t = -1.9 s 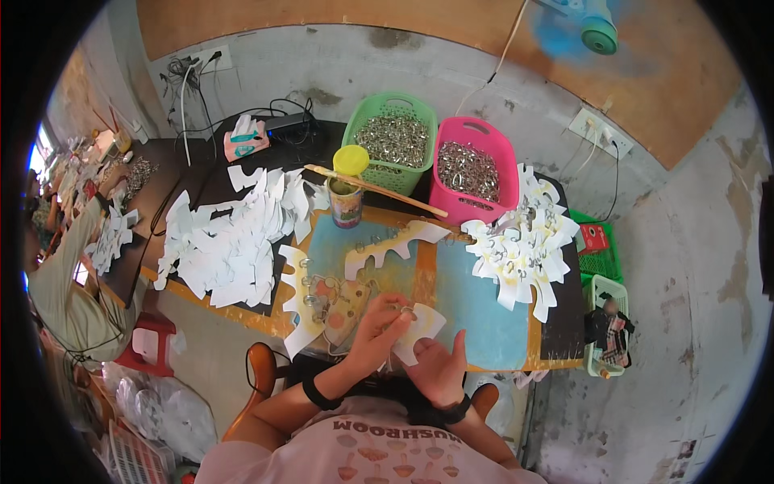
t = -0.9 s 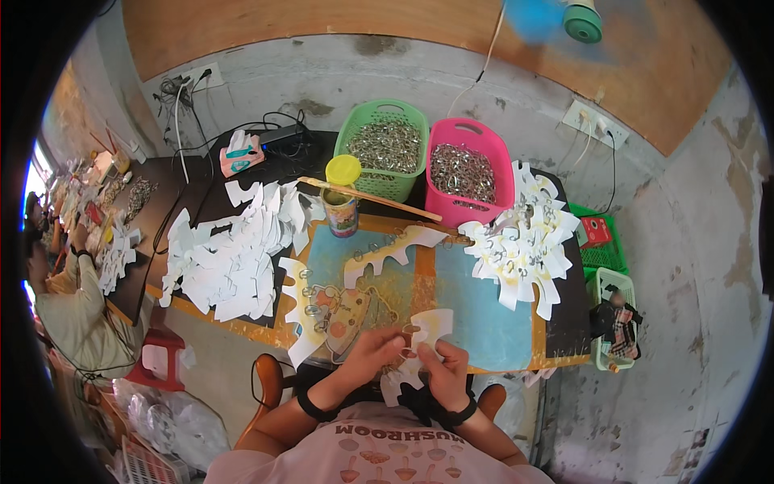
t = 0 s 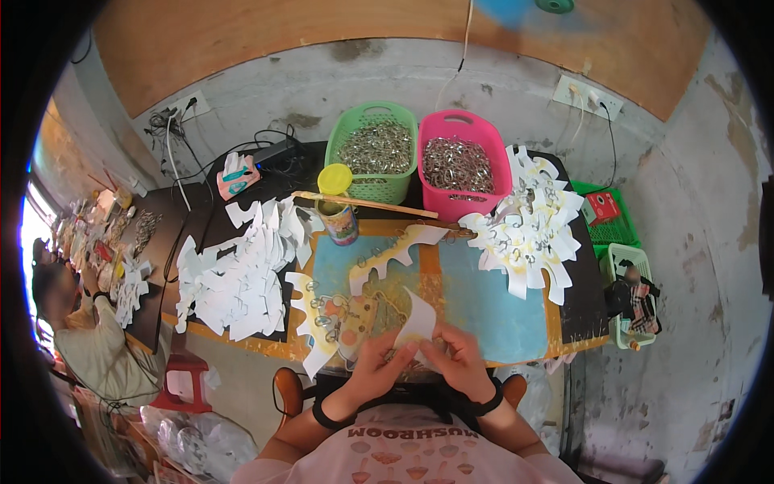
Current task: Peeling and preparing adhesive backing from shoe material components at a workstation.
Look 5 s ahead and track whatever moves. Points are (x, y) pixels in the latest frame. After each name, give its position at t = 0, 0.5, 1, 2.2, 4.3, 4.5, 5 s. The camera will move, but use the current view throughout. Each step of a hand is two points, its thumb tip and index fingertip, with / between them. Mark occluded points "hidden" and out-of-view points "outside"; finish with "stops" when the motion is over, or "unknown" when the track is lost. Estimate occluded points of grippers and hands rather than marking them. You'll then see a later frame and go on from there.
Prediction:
white notched shoe strip with metal rings: (414, 336) (426, 333) (432, 346) (428, 340) (426, 351) (421, 336) (424, 334)
left hand: (414, 348)/(421, 335) (409, 344)/(419, 350) (422, 348)/(420, 366) (421, 346)/(421, 358) (422, 347)/(422, 347) (402, 323)/(409, 324) (412, 330)/(413, 330)
right hand: (423, 347)/(422, 339) (423, 338)/(420, 336) (443, 335)/(424, 349) (452, 307)/(438, 299) (457, 293)/(429, 293) (439, 326)/(442, 290) (428, 334)/(455, 289)

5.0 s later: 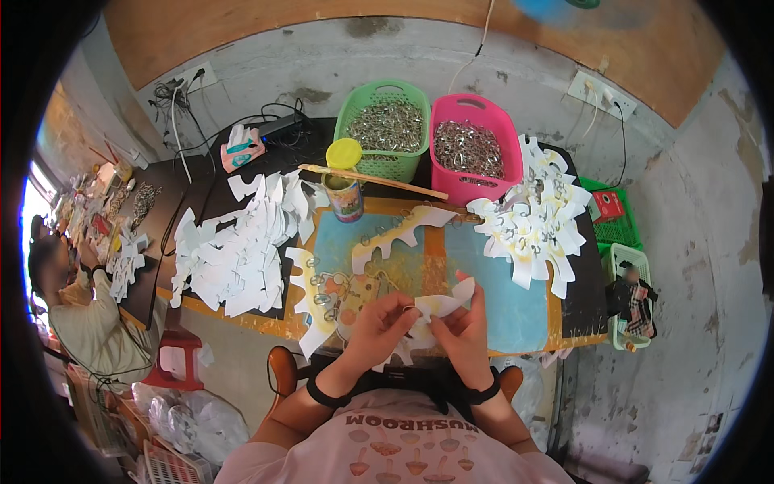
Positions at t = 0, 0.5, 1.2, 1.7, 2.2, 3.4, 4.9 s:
white notched shoe strip with metal rings: (426, 317) (428, 321) (416, 344) (400, 338) (402, 338) (400, 340) (394, 340)
left hand: (415, 313)/(415, 313) (416, 318)/(414, 315) (427, 329)/(428, 300) (428, 345)/(426, 334) (426, 349)/(430, 336) (425, 362)/(426, 348) (426, 365)/(426, 356)
right hand: (430, 318)/(460, 273) (430, 318)/(457, 275) (440, 347)/(446, 315) (442, 351)/(449, 317) (444, 347)/(440, 335) (439, 353)/(442, 330) (433, 341)/(425, 315)

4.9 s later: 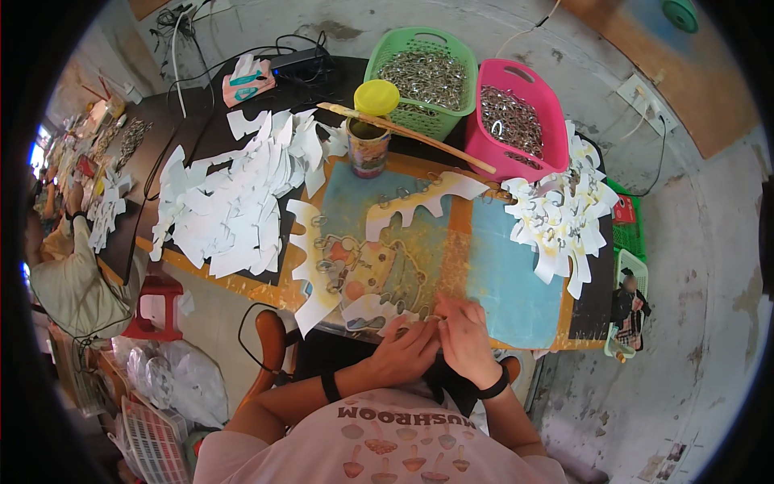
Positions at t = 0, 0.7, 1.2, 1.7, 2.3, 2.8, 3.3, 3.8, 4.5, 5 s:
white notched shoe strip with metal rings: (400, 318) (402, 319) (405, 318) (410, 318) (410, 323) (411, 325) (413, 328) (410, 326) (401, 323) (404, 322)
left hand: (430, 347)/(431, 338) (439, 350)/(439, 331) (437, 346)/(439, 328) (430, 349)/(439, 328) (398, 327)/(405, 314) (410, 320)/(410, 311) (401, 314)/(400, 297) (397, 334)/(409, 315) (396, 351)/(405, 336) (391, 353)/(409, 337)
right hand: (444, 325)/(440, 296) (457, 338)/(460, 316) (464, 336)/(466, 312) (485, 327)/(491, 303) (437, 343)/(440, 312) (432, 345)/(435, 315) (428, 342)/(437, 312) (425, 342)/(439, 310) (435, 342)/(442, 314) (442, 341)/(446, 315)

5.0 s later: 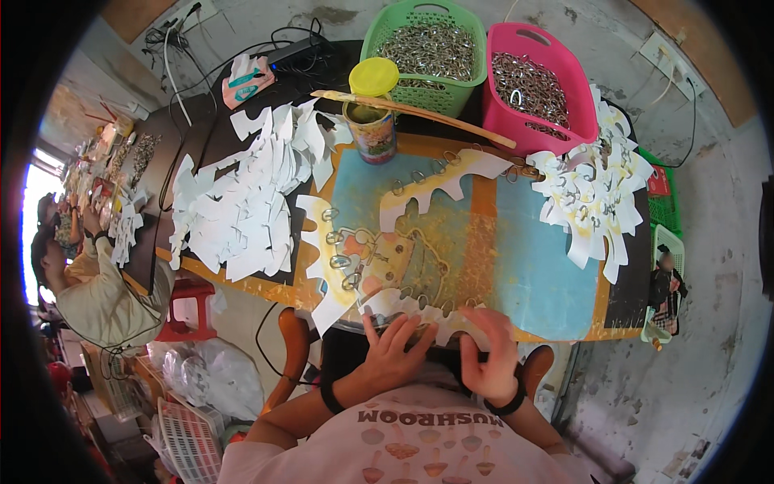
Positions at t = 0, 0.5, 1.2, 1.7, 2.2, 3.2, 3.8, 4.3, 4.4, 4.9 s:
left hand: (417, 347)/(435, 330) (409, 333)/(418, 313) (410, 333)/(413, 310) (411, 335)/(413, 313) (408, 335)/(410, 310) (401, 337)/(414, 318) (401, 337)/(408, 318) (404, 324)/(394, 290) (405, 323)/(394, 289) (397, 330)/(388, 300)
right hand: (468, 336)/(470, 309) (439, 329)/(442, 301) (436, 319)/(425, 295) (447, 324)/(444, 302) (437, 331)/(441, 299) (428, 336)/(428, 320) (424, 328)/(423, 309) (452, 330)/(445, 316) (473, 331)/(470, 316) (476, 329)/(490, 306)

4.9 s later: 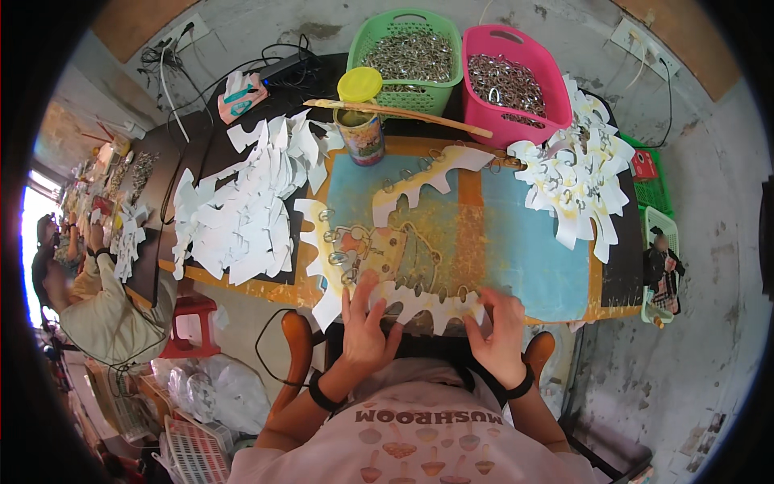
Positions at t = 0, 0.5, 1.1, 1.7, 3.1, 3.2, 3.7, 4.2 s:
white notched shoe strip with metal rings: (423, 304) (422, 306) (421, 306) (425, 303) (565, 225) stops
left hand: (396, 323)/(385, 294) (448, 345)/(453, 321) (446, 346)/(452, 320) (447, 343)/(455, 318) (449, 360)/(447, 343) (448, 363)/(446, 350) (433, 331)/(435, 331) (379, 298)/(378, 313)
right hand: (472, 316)/(484, 292) (480, 317)/(486, 296) (472, 310)/(484, 281) (485, 301)/(498, 259) (432, 356)/(415, 313) (435, 358)/(409, 314) (431, 327)/(401, 308) (462, 250)/(467, 224)

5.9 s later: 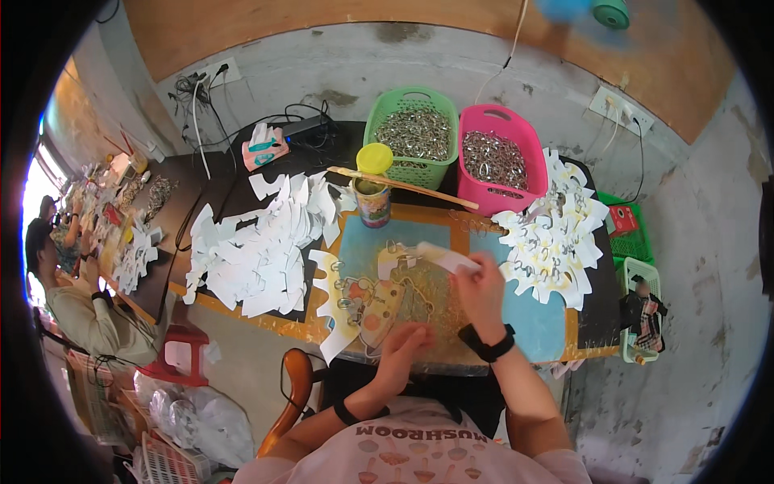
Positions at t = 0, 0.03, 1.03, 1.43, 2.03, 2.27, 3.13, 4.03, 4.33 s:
white notched shoe strip with metal rings: (417, 253) (422, 250) (433, 320) (431, 319) (433, 320) (433, 320) (440, 336) (443, 341) (443, 342)
left hand: (418, 331)/(427, 325) (423, 329)/(432, 323) (443, 342)/(436, 322) (440, 343)/(434, 324) (441, 343)/(433, 324) (441, 344)/(433, 325) (447, 368)/(438, 334) (480, 347)/(490, 323) (478, 344)/(489, 328)
right hand: (453, 276)/(455, 265) (464, 275)/(470, 263) (472, 354)/(477, 329) (460, 342)/(462, 334) (465, 339)/(464, 335) (465, 342)/(465, 338) (470, 344)/(469, 339) (494, 345)/(489, 336) (494, 349)/(490, 342)

